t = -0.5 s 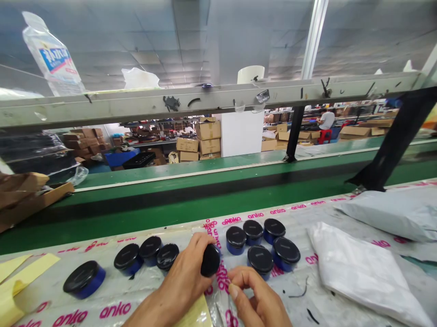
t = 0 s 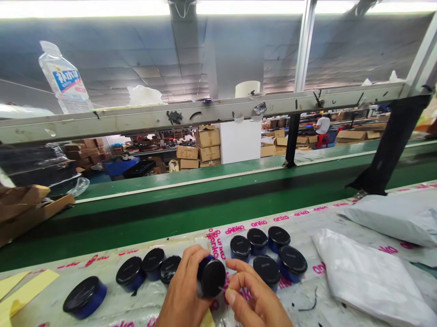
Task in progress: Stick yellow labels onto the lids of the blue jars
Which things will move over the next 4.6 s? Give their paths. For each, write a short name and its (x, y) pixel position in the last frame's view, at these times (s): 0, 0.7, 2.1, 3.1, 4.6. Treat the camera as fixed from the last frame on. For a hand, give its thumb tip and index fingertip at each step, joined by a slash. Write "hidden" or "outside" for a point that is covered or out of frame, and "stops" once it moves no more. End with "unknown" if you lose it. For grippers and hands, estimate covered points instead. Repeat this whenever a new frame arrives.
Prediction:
left hand: (206, 283)/(211, 256) (207, 284)/(211, 261) (206, 287)/(213, 261) (209, 286)/(213, 262) (220, 286)/(212, 264)

